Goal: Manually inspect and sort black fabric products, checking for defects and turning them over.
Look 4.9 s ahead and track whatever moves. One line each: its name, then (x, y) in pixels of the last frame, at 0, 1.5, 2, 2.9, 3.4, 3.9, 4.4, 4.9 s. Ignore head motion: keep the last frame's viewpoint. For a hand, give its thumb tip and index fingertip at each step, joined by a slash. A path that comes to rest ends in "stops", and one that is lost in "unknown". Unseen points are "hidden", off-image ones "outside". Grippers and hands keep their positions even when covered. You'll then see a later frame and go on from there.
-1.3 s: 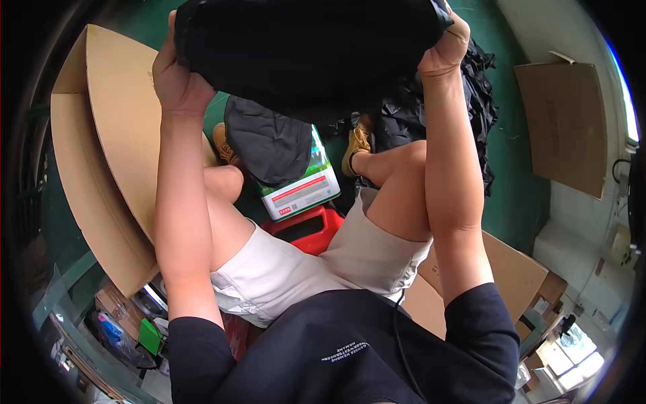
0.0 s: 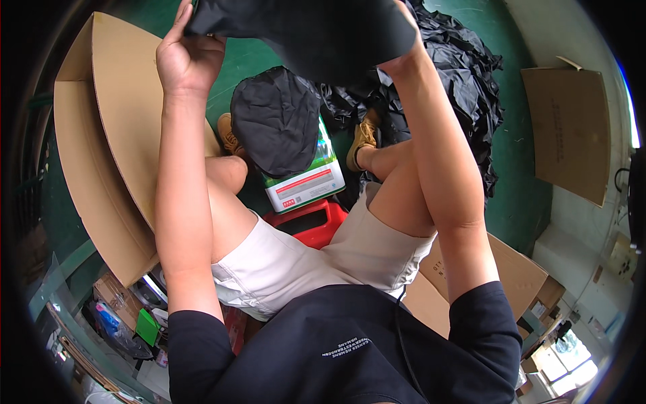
black fabric cover: (313, 30) (246, 27) (270, 103) (284, 119) (277, 121) stops
black fabric cover: hidden hidden hidden hidden hidden hidden (337, 86) (358, 45)
left hand: (183, 16)/outside (186, 20)/(179, 15) (239, 124)/(227, 129) (267, 140)/(246, 139) (305, 156)/(278, 133) unknown
right hand: outside outside (306, 109)/(312, 108) (314, 143)/(319, 148) (339, 124)/(340, 127) (324, 120)/(334, 106) (351, 61)/(356, 61) (373, 16)/(401, 3)

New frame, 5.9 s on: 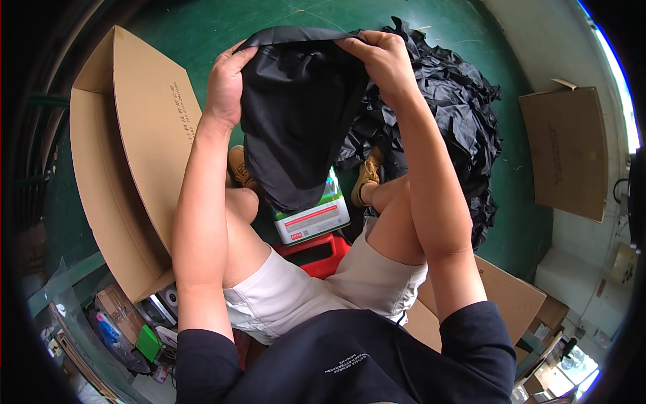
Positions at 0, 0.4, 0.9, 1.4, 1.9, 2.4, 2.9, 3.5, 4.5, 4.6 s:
black fabric cover: (300, 101) (288, 105) (357, 65) (361, 109) (332, 75) (297, 85) (312, 85) (310, 73) (305, 109) (301, 109)
left hand: (254, 45)/(271, 39) (241, 42)/(264, 35) (352, 127)/(336, 118) (308, 73)/(318, 75) (277, 46)/(285, 41) (276, 45)/(284, 39) (272, 51)/(268, 51) (247, 41)/(229, 72) (256, 45)/(286, 61) (284, 56)/(309, 84)
right hand: (341, 45)/(340, 43) (326, 80)/(326, 70) (369, 37)/(358, 20) (408, 63)/(393, 76) (382, 30)/(354, 41) (325, 111)/(326, 90) (373, 41)/(381, 41) (380, 48)/(391, 47) (313, 79)/(327, 81) (310, 88)/(321, 86)

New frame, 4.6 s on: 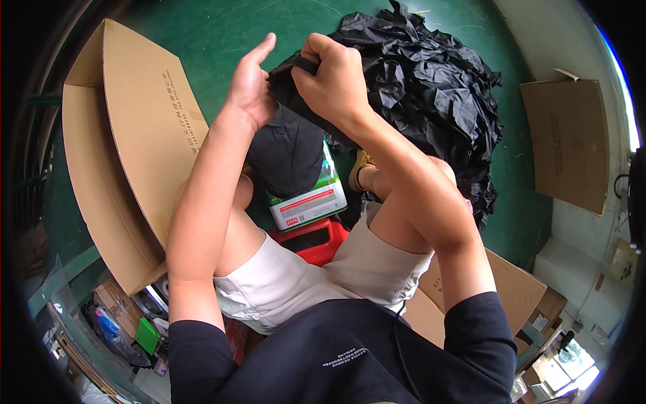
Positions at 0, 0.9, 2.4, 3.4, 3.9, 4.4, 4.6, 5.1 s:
black fabric cover: (293, 89) (289, 55) (318, 91) (317, 48) (298, 51) (286, 60) (280, 54) (248, 48)
left hand: (275, 35)/(302, 63) (262, 60)/(270, 6) (287, 75)/(289, 82) (181, 31)/(210, 9) (218, 24)/(241, 11) (232, 35)/(243, 32) (226, 38)/(237, 36) (198, 40)/(204, 42)
right hand: (302, 66)/(314, 63) (358, 23)/(354, 29) (337, 48)/(336, 62) (431, 2)/outside outside (324, 27)/(312, 31) (317, 26)/(307, 28) (285, 15)/(283, 15)

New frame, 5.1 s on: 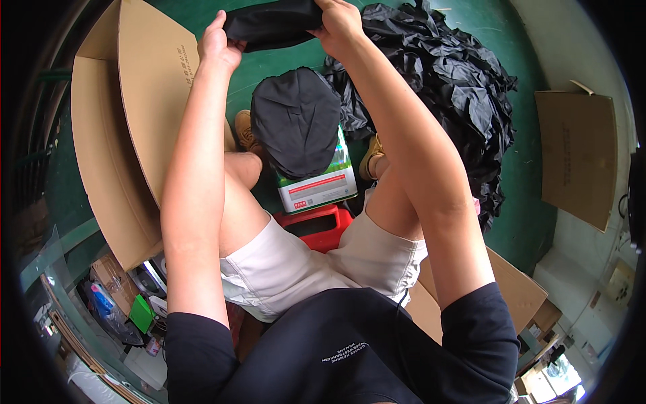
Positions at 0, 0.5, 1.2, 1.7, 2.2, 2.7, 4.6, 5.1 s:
black fabric cover: (275, 24) (295, 113) (317, 144) (329, 155) (315, 130) (325, 141) stops
left hand: (224, 12)/(229, 15) (266, 118)/(266, 128) (278, 142)/(278, 151) (288, 155)/(281, 159) (312, 115)/(290, 94) (321, 135)/(301, 113) (301, 40)/(321, 34) (319, 33)/(302, 17)
right hand: outside (326, 112)/(327, 116) (332, 140)/(334, 144) (336, 145)/(338, 148) (333, 148)/(337, 150) (374, 117)/(376, 121) (362, 65)/(369, 5) (389, 48)/(378, 34)

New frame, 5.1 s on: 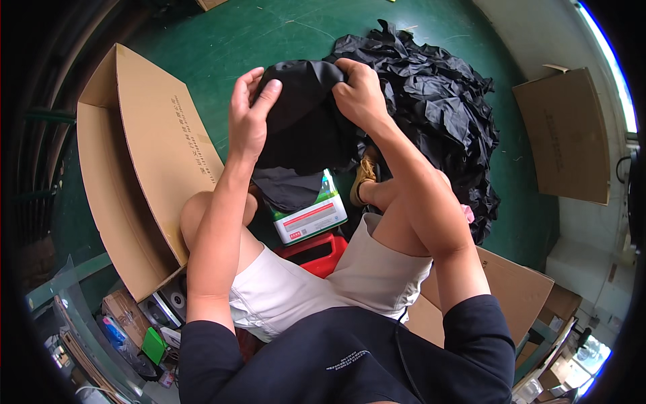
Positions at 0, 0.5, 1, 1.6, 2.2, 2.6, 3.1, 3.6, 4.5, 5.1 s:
black fabric cover: (303, 116) (323, 107) (322, 140) (316, 110) (349, 100) (332, 105) (325, 95) (288, 75) (297, 98) (289, 98)
left hand: (278, 84)/(265, 69) (329, 126)/(291, 77) (287, 97)/(296, 92) (251, 81)/(280, 90) (276, 103)/(283, 87) (239, 78)/(252, 73) (223, 73)/(253, 66) (219, 78)/(234, 60) (216, 81)/(240, 75) (243, 85)/(248, 86)
right hand: (342, 83)/(331, 72) (330, 89)/(321, 87) (332, 101)/(328, 87) (376, 71)/(355, 74) (423, 58)/(389, 40) (402, 63)/(388, 46) (409, 43)/(384, 42) (419, 53)/(345, 45) (335, 67)/(331, 52) (325, 60)/(325, 52)

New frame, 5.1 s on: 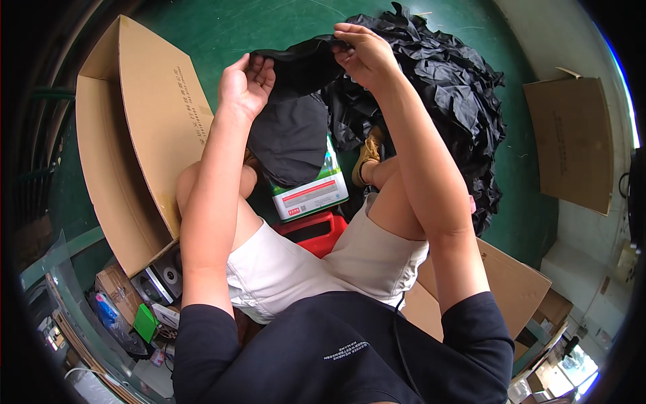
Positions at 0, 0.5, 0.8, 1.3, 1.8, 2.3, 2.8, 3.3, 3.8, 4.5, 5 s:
black fabric cover: (298, 66) (256, 54) (277, 117) (286, 131) stops
black fabric cover: hidden hidden hidden hidden hidden (385, 99) (379, 76) (376, 80) (401, 47) (321, 80) (299, 98)
left hand: (250, 53)/(255, 54) (217, 59)/(220, 60) (256, 129)/(259, 137) (265, 151)/(266, 159) (299, 158)/(275, 142) (309, 168)/(286, 150) (310, 167)/(286, 148) (315, 125)/(304, 108) (331, 92)/(318, 74) (288, 32)/(307, 32) (284, 46)/(305, 47)
right hand: (337, 33)/(338, 25) (292, 45)/(286, 41) (310, 126)/(307, 124) (313, 151)/(309, 152) (317, 161)/(322, 159) (388, 109)/(388, 109) (387, 54)/(392, 53) (408, 50)/(415, 41) (411, 18)/(418, 24) (347, 33)/(338, 11) (306, 87)/(292, 31)

